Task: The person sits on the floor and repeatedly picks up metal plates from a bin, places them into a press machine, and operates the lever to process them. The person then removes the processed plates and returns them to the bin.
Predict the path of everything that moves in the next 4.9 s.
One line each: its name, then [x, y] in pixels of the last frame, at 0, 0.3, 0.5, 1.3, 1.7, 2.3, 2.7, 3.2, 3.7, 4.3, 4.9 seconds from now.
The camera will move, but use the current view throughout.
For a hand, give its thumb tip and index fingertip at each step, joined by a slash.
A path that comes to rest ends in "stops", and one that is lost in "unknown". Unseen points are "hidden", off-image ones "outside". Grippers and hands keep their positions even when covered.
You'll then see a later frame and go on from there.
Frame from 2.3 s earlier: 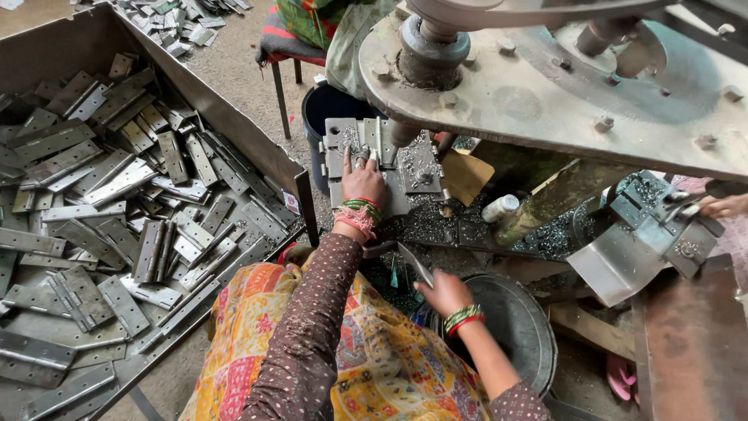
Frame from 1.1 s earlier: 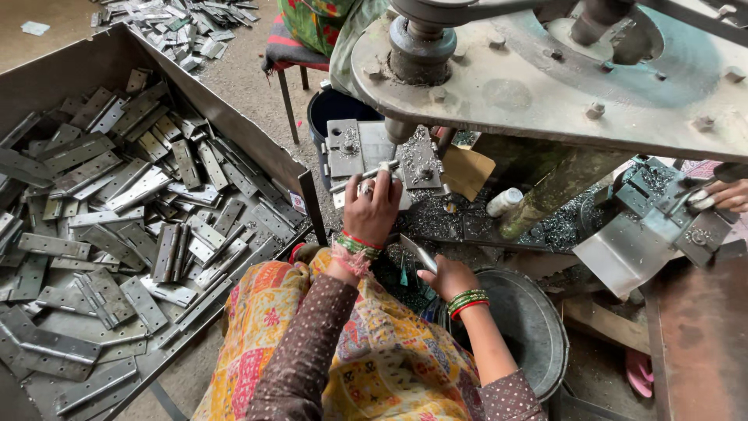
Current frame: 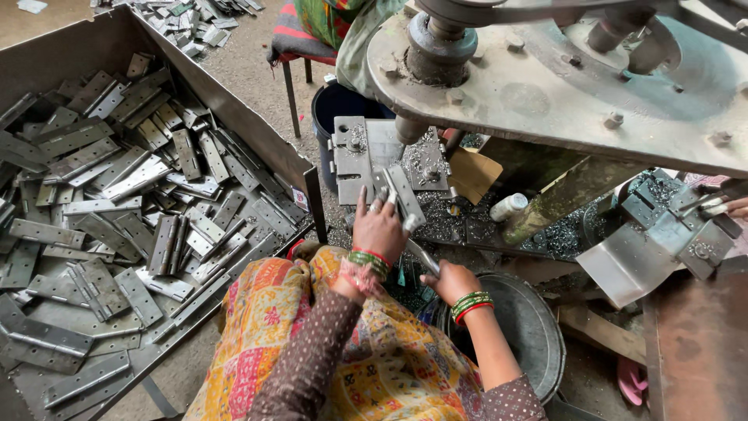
steel press lever handle: [422, 256] [421, 254] [422, 255] [424, 265] [423, 248] [425, 251] [426, 257] [421, 271] [424, 258] [438, 249] [439, 251]
grey steel hinge: [399, 196] [394, 187] [394, 180] [392, 165] [389, 162] [394, 163] [393, 145] [391, 152] [387, 132] stops
dark steel hinge: [167, 246] [167, 246] [167, 246] [167, 246] [167, 246] [167, 246] [167, 246] [167, 246] [167, 246] [167, 246] [172, 262]
left hand: [407, 226]/[393, 218] [407, 210]/[390, 193] [406, 208]/[389, 187] [390, 188]/[387, 178] [389, 186]/[384, 178] [392, 190]/[388, 184] [393, 178]/[390, 171] [392, 183]/[389, 177] [390, 168]/[385, 170] [264, 228]/[255, 217] [180, 291]/[169, 284]
right hand: [421, 278]/[443, 276] [421, 278]/[443, 277] [423, 279]/[445, 279] [424, 282]/[444, 284] [426, 272]/[446, 273] [425, 273]/[446, 273] [425, 281]/[444, 281] [424, 289]/[438, 292] [424, 278]/[442, 282] [442, 273]/[462, 276] [440, 271]/[455, 272]

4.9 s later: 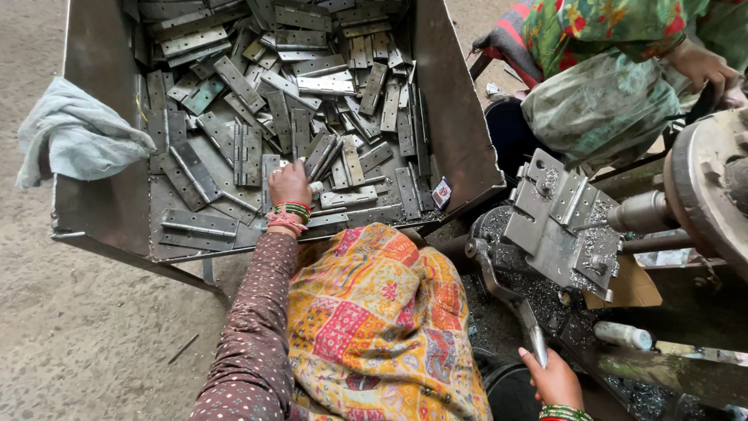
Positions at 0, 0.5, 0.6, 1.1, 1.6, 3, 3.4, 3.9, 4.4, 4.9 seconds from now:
steel press lever handle: [532, 331] [532, 327] [532, 327] [530, 328] [529, 329] [523, 324] [516, 325] [517, 319] [510, 325] [504, 328]
dark steel hinge: [320, 158] [293, 197] [287, 201] [285, 201] [287, 197] [561, 267] [567, 253] [568, 244] [574, 232] [582, 220]
left hand: [303, 182]/[300, 171] [286, 208]/[275, 198] [291, 224]/[275, 211] [274, 221]/[273, 218] [281, 207]/[280, 203] [543, 295]/[541, 267] [548, 271]/[549, 251] [543, 265]/[548, 250] [544, 259]/[539, 252] [546, 252]/[539, 247]
right hand: [522, 349]/[530, 359] [522, 349]/[532, 362] [523, 348]/[532, 364] [519, 346]/[530, 363] [520, 348]/[530, 365] [507, 345]/[525, 356] [501, 345]/[513, 358] [504, 344]/[517, 357] [498, 344]/[507, 355] [488, 347]/[495, 358]

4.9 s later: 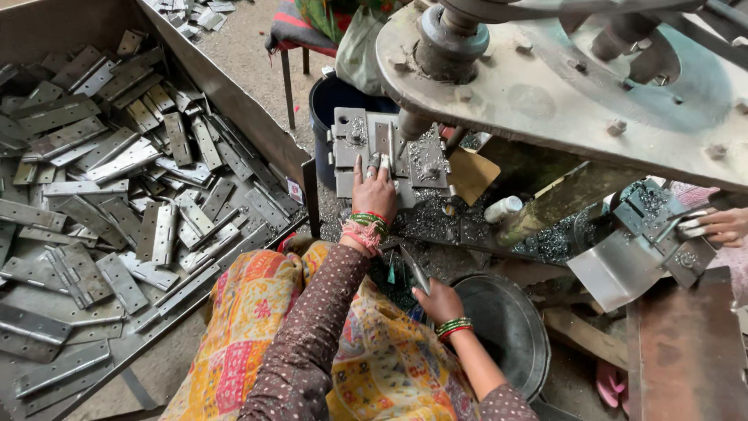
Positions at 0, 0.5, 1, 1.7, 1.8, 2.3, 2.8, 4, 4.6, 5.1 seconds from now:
dark steel hinge: [389, 149] [385, 140] [398, 198] [376, 180] [366, 160] [371, 186] [393, 182] [391, 154] [385, 140] [385, 137]
left hand: [387, 190]/[384, 190] [382, 177]/[377, 180] [399, 229]/[395, 226] [368, 187]/[365, 179] [373, 179]/[368, 175] [380, 210]/[361, 189] [394, 205]/[386, 191] [392, 188]/[388, 186] [386, 180]/[381, 183] [327, 214]/[322, 204]
right hand: [412, 292]/[427, 295] [413, 290]/[428, 295] [431, 260]/[442, 258] [447, 253]/[449, 253] [446, 253]/[448, 254] [441, 255]/[445, 259] [409, 293]/[429, 283] [418, 283]/[435, 282] [417, 283]/[435, 286] [422, 280]/[443, 280]

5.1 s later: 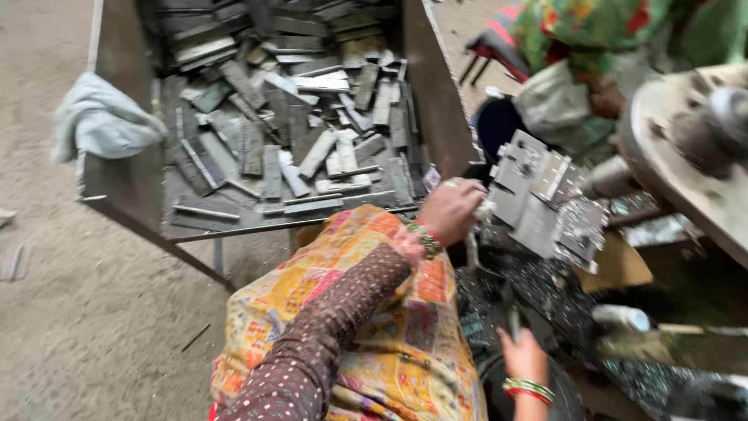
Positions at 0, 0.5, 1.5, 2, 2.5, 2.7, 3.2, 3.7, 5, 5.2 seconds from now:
steel press lever handle: [512, 315] [519, 314] [515, 304] [508, 302] [505, 304] [513, 296] [511, 297] [503, 305] [511, 304] [514, 297]
brass-tinted steel hinge: [314, 154] [322, 159] [539, 208] [536, 229] [540, 222] [545, 215] [549, 206] [545, 210] [551, 193] [535, 239]
left hand: [470, 212]/[472, 201] [316, 172]/[314, 169] [517, 236]/[534, 216] [527, 253]/[526, 236] [526, 239]/[526, 228] [532, 234]/[530, 223] [534, 226]/[533, 216] [527, 232]/[528, 222] [526, 231]/[518, 229] [519, 264]/[521, 256]
right hand: [498, 326]/[515, 341] [511, 332]/[524, 348] [504, 323]/[521, 335] [496, 320]/[514, 332] [494, 320]/[509, 334] [500, 318]/[516, 333] [497, 317]/[512, 332] [492, 322]/[506, 337] [506, 317]/[515, 328] [524, 309]/[537, 314]

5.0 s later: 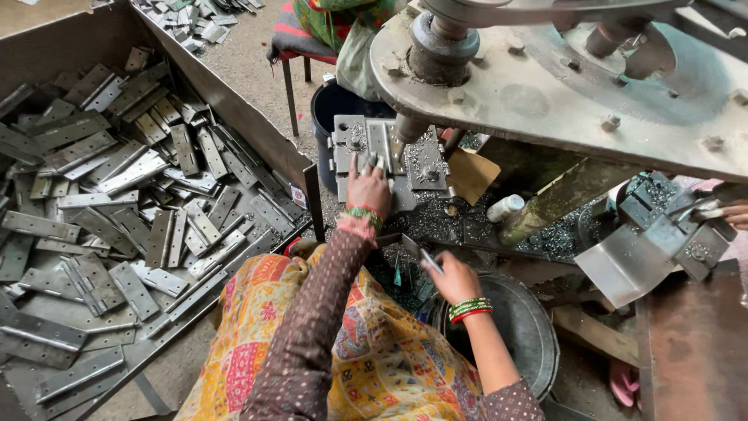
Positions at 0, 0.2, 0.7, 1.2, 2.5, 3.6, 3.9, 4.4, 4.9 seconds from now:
brass-tinted steel hinge: [385, 147] [395, 196] [387, 174] [368, 170] [390, 176] [390, 172] [392, 183] [385, 160] [385, 162]
left hand: [387, 191]/[383, 193] [396, 225]/[394, 217] [401, 182]/[398, 176] [350, 186]/[344, 168] [388, 203]/[383, 197] [391, 197]/[385, 195] [393, 209]/[389, 209] [390, 186]/[383, 188] [386, 193]/[383, 195]
right hand: [424, 267]/[438, 268] [429, 254]/[442, 249] [434, 250]/[445, 248] [432, 252]/[442, 251] [416, 280]/[433, 279] [420, 264]/[440, 262] [417, 269]/[438, 267] [418, 276]/[437, 279] [418, 273]/[437, 274]

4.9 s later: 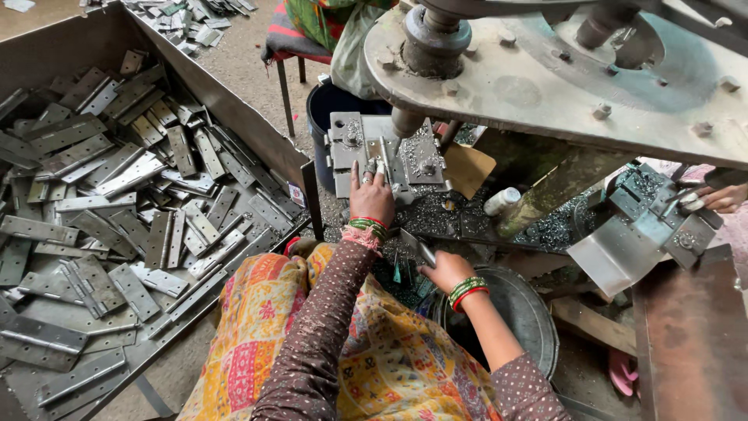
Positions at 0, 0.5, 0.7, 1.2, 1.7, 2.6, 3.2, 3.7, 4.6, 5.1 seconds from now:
steel press lever handle: [417, 248] [419, 258] [420, 254] [422, 252] [420, 262] [437, 255] [437, 252] [433, 255] [430, 259] [423, 257]
brass-tinted steel hinge: [383, 163] [387, 164] [388, 157] [388, 147] [382, 140] stops
steel hinge with brownish leaf: [166, 239] [166, 239] [166, 239] [166, 239] [166, 239] [166, 239] [180, 260] [182, 261] [219, 214] [374, 187]
left hand: [385, 193]/[382, 195] [388, 193]/[382, 195] [386, 189]/[383, 192] [385, 187]/[382, 193] [369, 189]/[370, 183] [221, 267]/[217, 259] [211, 278]/[194, 266] [213, 278]/[173, 268] [232, 227]/[212, 214] [389, 217]/[367, 188]
right hand: [419, 271]/[438, 272] [421, 276]/[438, 276] [419, 276]/[439, 275] [422, 276]/[442, 274] [421, 283]/[440, 284] [439, 276]/[455, 280] [440, 272]/[457, 276] [436, 275]/[454, 279] [431, 278]/[450, 278] [425, 276]/[444, 275]

